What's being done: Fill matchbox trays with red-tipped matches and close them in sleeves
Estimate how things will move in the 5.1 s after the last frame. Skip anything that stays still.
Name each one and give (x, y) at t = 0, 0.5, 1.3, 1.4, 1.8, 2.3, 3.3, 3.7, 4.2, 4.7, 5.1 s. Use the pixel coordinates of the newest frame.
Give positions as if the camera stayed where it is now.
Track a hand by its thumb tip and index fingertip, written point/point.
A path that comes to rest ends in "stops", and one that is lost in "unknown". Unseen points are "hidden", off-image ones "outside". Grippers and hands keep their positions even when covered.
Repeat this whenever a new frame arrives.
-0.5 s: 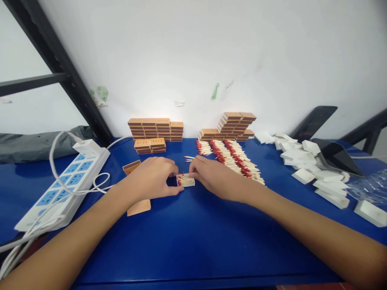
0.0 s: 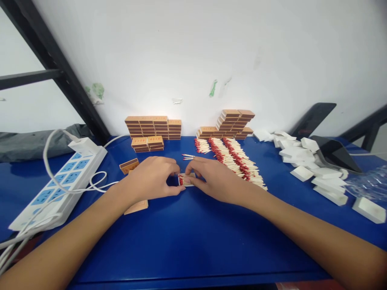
red-tipped match: (189, 156) (189, 156) (189, 156) (189, 156) (189, 156) (189, 156) (188, 157) (188, 159) (184, 172) hidden hidden
right hand: (189, 177)/(189, 178) (189, 178)/(192, 181) (194, 161)/(194, 163) (193, 160)/(193, 161) (193, 160)/(194, 162) (191, 162)/(193, 165) (192, 157)/(191, 158) (192, 158)/(194, 160) (189, 169)/(190, 173) (189, 171)/(191, 175) (192, 157)/(194, 158)

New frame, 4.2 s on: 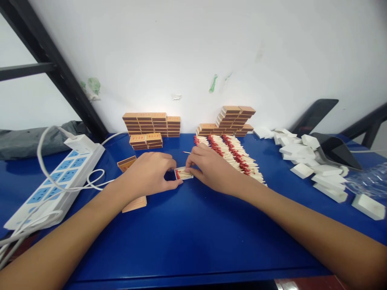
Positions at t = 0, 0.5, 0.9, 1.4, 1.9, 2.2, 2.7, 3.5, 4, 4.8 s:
red-tipped match: (187, 152) (187, 152) (188, 154) (201, 159) (201, 159) (201, 159) (199, 158) (185, 169) hidden hidden
right hand: (188, 167)/(190, 170) (188, 168)/(190, 173) (191, 154)/(193, 155) (207, 147)/(207, 150) (207, 147)/(208, 150) (201, 150)/(202, 153) (203, 157)/(204, 159) (188, 166)/(189, 170) (210, 150)/(208, 150) (207, 152)/(210, 154)

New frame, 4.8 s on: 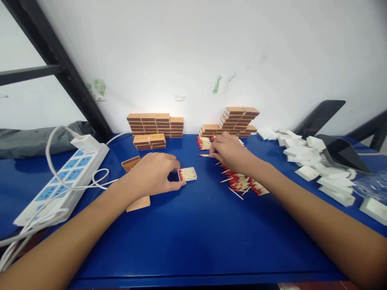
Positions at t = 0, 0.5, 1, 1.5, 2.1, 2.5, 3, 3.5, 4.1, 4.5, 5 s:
red-tipped match: (205, 155) (202, 159) (189, 172) hidden hidden hidden hidden hidden hidden hidden hidden
red-tipped match: hidden (203, 154) (203, 154) (203, 154) (203, 154) (202, 157) (188, 172) hidden hidden hidden hidden
right hand: (210, 153)/(213, 155) (206, 157)/(210, 159) (194, 174)/(196, 177) (207, 151)/(207, 152) (206, 153)/(206, 151) (205, 155)/(206, 157) (192, 173)/(193, 177) (192, 174)/(193, 179) (194, 172)/(193, 175) (213, 148)/(212, 150) (209, 149)/(210, 151)

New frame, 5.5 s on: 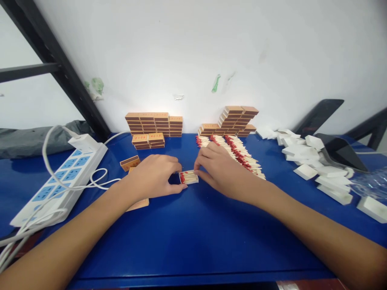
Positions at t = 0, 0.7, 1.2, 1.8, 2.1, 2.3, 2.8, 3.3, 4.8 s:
red-tipped match: hidden hidden (205, 150) (203, 152) (199, 156) (188, 171) hidden hidden hidden
right hand: (196, 168)/(198, 171) (206, 150)/(206, 153) (210, 147)/(211, 150) (206, 149)/(208, 152) (201, 154)/(204, 157) (192, 168)/(195, 171) (204, 151)/(204, 153) (209, 146)/(208, 148) (201, 161)/(206, 167)

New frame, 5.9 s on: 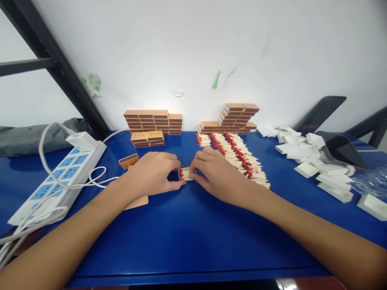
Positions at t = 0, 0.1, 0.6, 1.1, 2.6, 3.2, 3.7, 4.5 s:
white matchbox tray: (187, 174) (188, 174) (188, 174) (188, 174) (193, 164) (193, 161) stops
orange matchbox sleeve: hidden hidden hidden hidden (140, 171) (172, 164) (174, 163) (176, 162)
left hand: (182, 180)/(174, 175) (182, 180)/(175, 175) (182, 180)/(176, 175) (183, 181)/(176, 175) (148, 174)/(143, 165) (181, 170)/(178, 159) (186, 172)/(181, 159) (181, 171)/(174, 160)
right hand: (193, 171)/(194, 176) (193, 170)/(195, 175) (193, 171)/(195, 174) (194, 173)/(195, 175) (196, 171)/(199, 165) (195, 166)/(199, 162) (194, 168)/(200, 164) (194, 167)/(203, 164)

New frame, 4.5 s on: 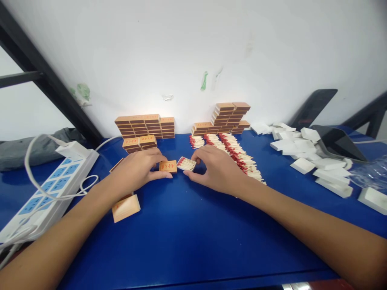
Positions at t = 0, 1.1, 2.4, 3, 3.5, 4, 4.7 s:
white matchbox tray: (186, 164) (184, 166) (183, 171) (183, 171) (180, 163) (172, 160) (165, 145)
orange matchbox sleeve: (168, 167) (168, 165) (168, 168) (168, 169) (172, 164) (170, 160) (164, 145)
left hand: (174, 176)/(167, 165) (173, 175)/(168, 160) (175, 175)/(172, 167) (176, 175)/(172, 167) (180, 172)/(176, 162) (178, 166)/(175, 157) (135, 169)/(108, 174)
right hand: (187, 170)/(196, 167) (186, 173)/(186, 164) (185, 175)/(177, 174) (184, 176)/(177, 170) (182, 169)/(181, 158) (181, 169)/(177, 159) (169, 148)/(169, 140)

